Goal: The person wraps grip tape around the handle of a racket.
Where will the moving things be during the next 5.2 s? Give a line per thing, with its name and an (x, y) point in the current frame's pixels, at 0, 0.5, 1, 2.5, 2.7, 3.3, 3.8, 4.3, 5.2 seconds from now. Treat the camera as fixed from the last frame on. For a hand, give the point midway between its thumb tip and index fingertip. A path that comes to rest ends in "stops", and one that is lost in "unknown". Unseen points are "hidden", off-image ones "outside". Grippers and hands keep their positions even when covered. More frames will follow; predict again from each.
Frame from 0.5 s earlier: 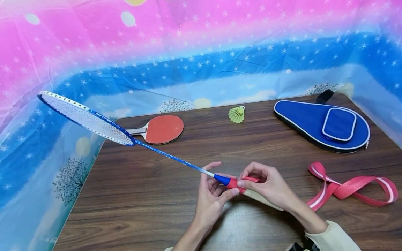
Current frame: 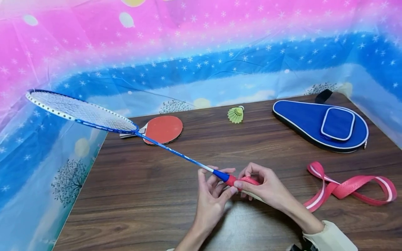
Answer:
blue and white badminton racket: (151, 140) (152, 150) (151, 146) (153, 143) (153, 140) (158, 133) (154, 137) (153, 136) (158, 131)
red grip tape: (329, 190) (329, 189) (330, 190) (319, 176) stops

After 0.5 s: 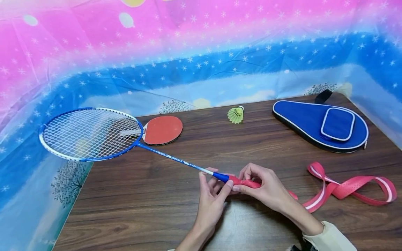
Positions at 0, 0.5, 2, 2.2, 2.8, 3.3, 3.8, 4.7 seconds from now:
blue and white badminton racket: (152, 150) (151, 146) (153, 143) (153, 140) (157, 134) (153, 137) (153, 136) (158, 132)
red grip tape: (329, 190) (329, 190) (319, 176) stops

